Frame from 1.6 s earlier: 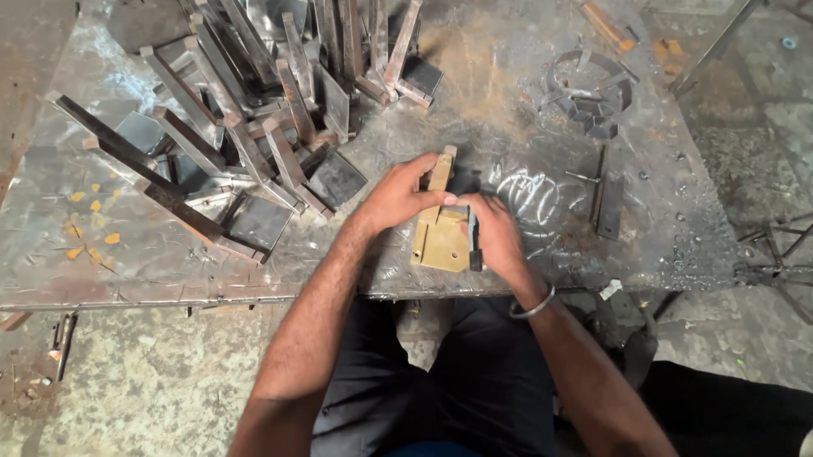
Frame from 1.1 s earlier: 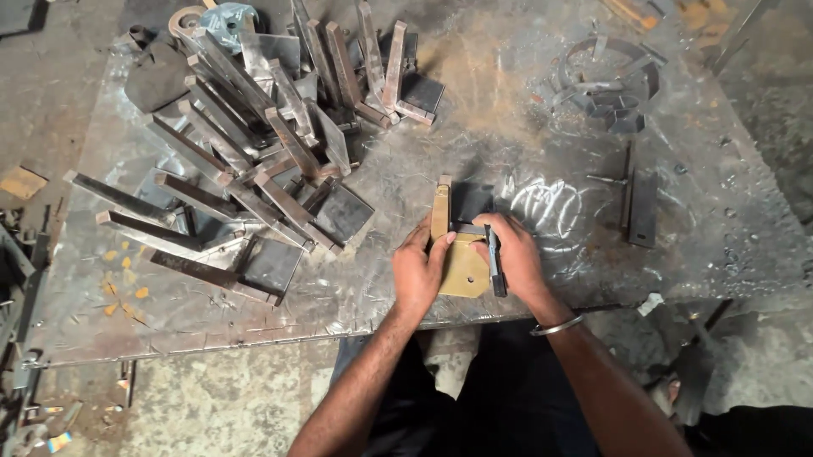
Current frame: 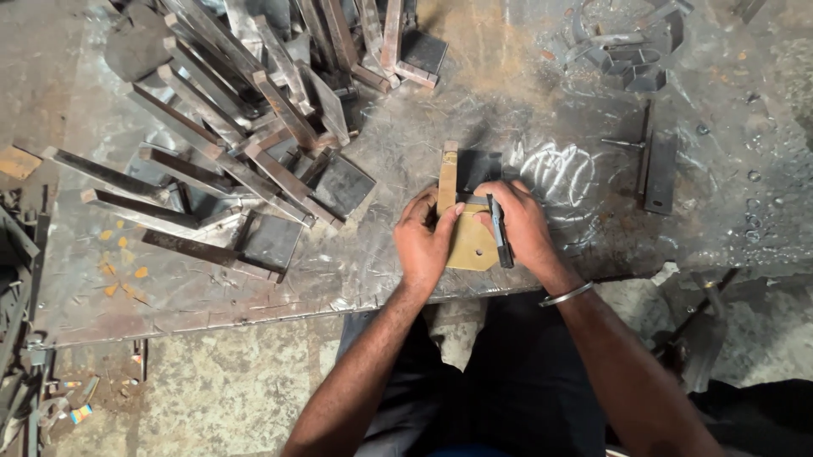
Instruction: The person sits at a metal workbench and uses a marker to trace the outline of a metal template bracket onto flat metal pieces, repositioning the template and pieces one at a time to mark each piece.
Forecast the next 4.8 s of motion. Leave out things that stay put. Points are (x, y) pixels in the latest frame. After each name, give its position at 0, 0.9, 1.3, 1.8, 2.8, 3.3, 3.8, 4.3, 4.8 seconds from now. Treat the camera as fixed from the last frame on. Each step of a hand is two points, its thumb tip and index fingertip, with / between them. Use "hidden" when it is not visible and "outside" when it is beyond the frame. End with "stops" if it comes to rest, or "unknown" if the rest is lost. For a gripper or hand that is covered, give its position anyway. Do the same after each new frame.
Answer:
black and grey marker pen: (499, 231) (499, 231) (499, 232) (500, 235) (563, 208) (558, 198) (551, 196) stops
steel bracket with square plate: (474, 175) (473, 175) (473, 178) (472, 183) stops
left hand: (459, 208)/(440, 195) (457, 215)/(439, 191) (454, 226)/(440, 194) (453, 220)/(438, 200) (457, 233)/(451, 178) stops
right hand: (477, 218)/(481, 192) (478, 218)/(483, 190) (478, 220)/(483, 193) (474, 224)/(480, 196) (525, 196)/(521, 184) (518, 210)/(518, 205) (510, 210)/(514, 207) stops

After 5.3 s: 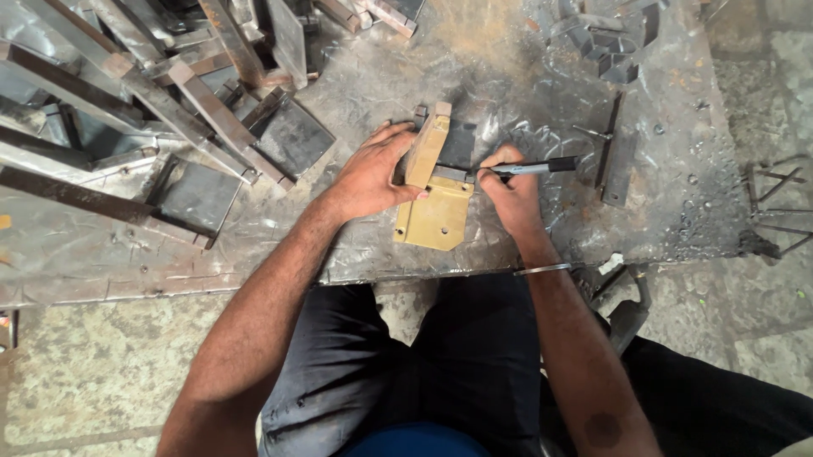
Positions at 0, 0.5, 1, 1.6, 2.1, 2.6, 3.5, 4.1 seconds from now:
black and grey marker pen: (523, 168) (525, 167) (526, 164) (531, 162) (538, 159) (525, 171) (516, 177) (538, 151)
steel bracket with square plate: (452, 149) (455, 148) (455, 146) (457, 143) (460, 139) (454, 137) outside (357, 10)
left hand: (423, 197)/(422, 132) (424, 197)/(424, 131) (428, 195)/(429, 130) (429, 193)/(430, 129) (431, 190)/(431, 128) (436, 117)/(450, 92) outside (241, 222)/(286, 193)
right hand: (481, 175)/(486, 174) (483, 171)/(488, 170) (484, 168)/(490, 167) (485, 169)/(490, 169) (497, 155)/(501, 152) (502, 149)/(503, 134) (488, 155)/(496, 141) (539, 151)/(530, 136)

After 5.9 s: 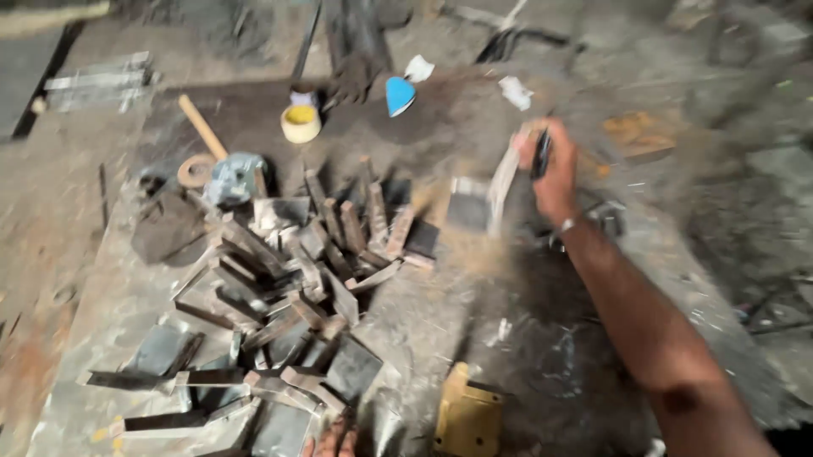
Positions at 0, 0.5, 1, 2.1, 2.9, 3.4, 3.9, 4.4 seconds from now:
yellow metal template bracket: (466, 414) (466, 414) (466, 414) (431, 448) (439, 436) (441, 436) (448, 429) (442, 434)
black and grey marker pen: (541, 152) (543, 325) (510, 334) (462, 416) (465, 436) (485, 436) (474, 433) (448, 431)
steel bracket with square plate: (478, 203) (494, 388) (495, 390) (459, 355) (451, 372) (434, 368) stops
right hand: (520, 142)/(527, 133) (519, 319)/(515, 305) (507, 319)/(526, 315) (468, 398)/(465, 374) (455, 416)/(457, 396) (479, 416)/(485, 401) (471, 410)/(475, 400) (447, 413)/(444, 386)

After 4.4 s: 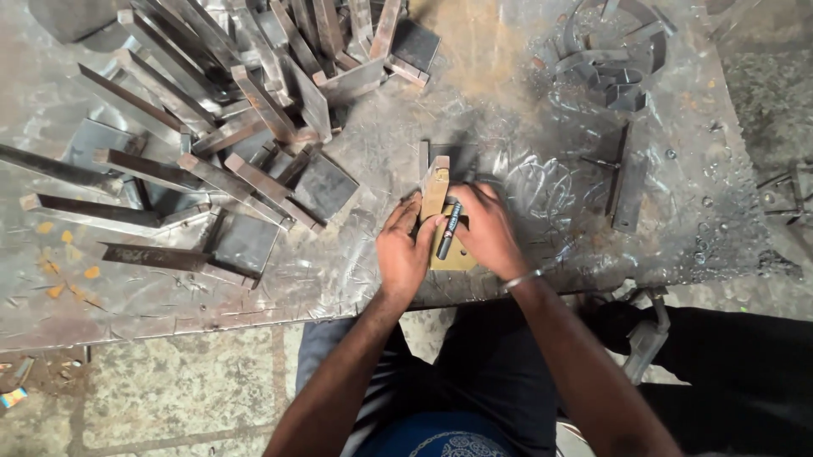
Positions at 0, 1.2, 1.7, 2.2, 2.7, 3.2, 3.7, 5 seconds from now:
yellow metal template bracket: (443, 231) (450, 220) (461, 222) (458, 228) (448, 230) (432, 222) (459, 232) (471, 220)
black and grey marker pen: (450, 230) (461, 222) (471, 224) (476, 224) (462, 218) (456, 236) (468, 227) (475, 220)
steel bracket with square plate: (445, 173) (441, 170) (451, 167) (470, 179) (461, 183) (454, 191) (477, 170) (459, 166)
right hand: (451, 215)/(454, 188) (448, 213)/(457, 188) (455, 211)/(465, 188) (470, 212)/(477, 193) (461, 217)/(462, 189) (454, 227)/(457, 210) (461, 213)/(465, 193) (463, 205)/(473, 188)

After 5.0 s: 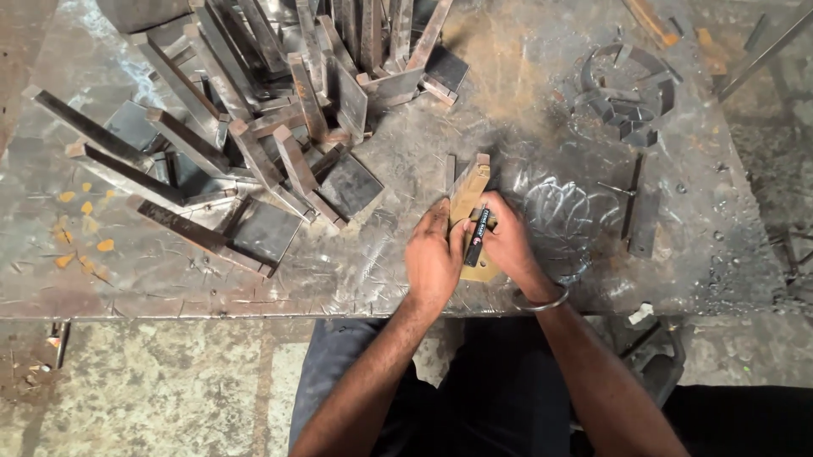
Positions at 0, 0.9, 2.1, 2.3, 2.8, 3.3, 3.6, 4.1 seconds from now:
black and grey marker pen: (478, 236) (475, 235) (494, 240) (494, 237) (488, 235) (572, 222) (565, 210) (561, 207)
steel bracket with square plate: (467, 184) (477, 181) (502, 189) (500, 190) (494, 184) (498, 191) stops
left hand: (463, 223)/(445, 201) (465, 217)/(446, 205) (483, 230)/(463, 209) (485, 230)/(475, 181) (474, 232)/(475, 190) (472, 230)/(470, 184) stops
right hand: (467, 222)/(478, 206) (466, 221)/(476, 200) (484, 226)/(497, 211) (481, 221)/(494, 206) (482, 223)/(494, 201) (539, 216)/(536, 210) (526, 216)/(530, 213) (521, 216)/(525, 217)

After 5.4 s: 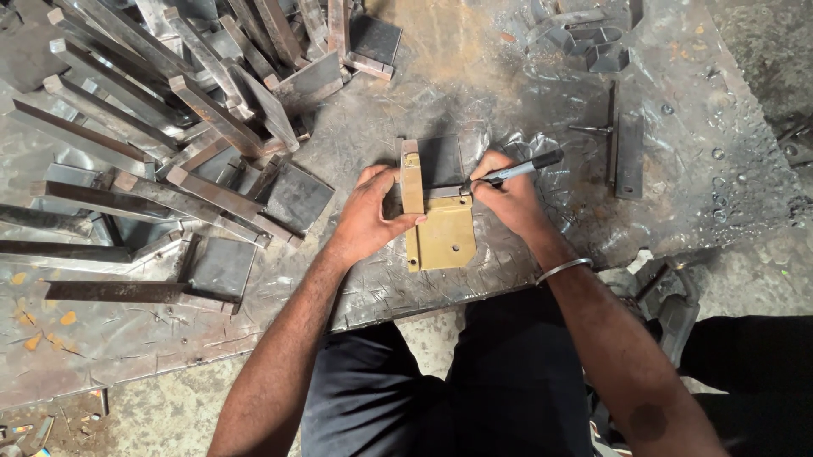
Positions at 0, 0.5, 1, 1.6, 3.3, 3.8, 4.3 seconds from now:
yellow metal template bracket: (437, 225) (436, 223) (433, 221) (431, 212) (422, 182) (427, 185) (431, 185)
black and grey marker pen: (516, 170) (520, 162) (484, 264) (421, 241) (460, 236) (458, 225) (466, 241)
steel bracket with square plate: (437, 168) (437, 166) (431, 166) (438, 172) (395, 193) stops
left hand: (421, 221)/(408, 168) (420, 218)/(406, 168) (418, 214)/(403, 169) (400, 143)/(418, 143) (409, 152)/(399, 167) unknown
right hand: (473, 188)/(476, 187) (481, 171)/(482, 166) (462, 233)/(474, 209) (409, 213)/(433, 199) (438, 236)/(442, 199) (442, 233)/(441, 210) (446, 236)/(450, 213)

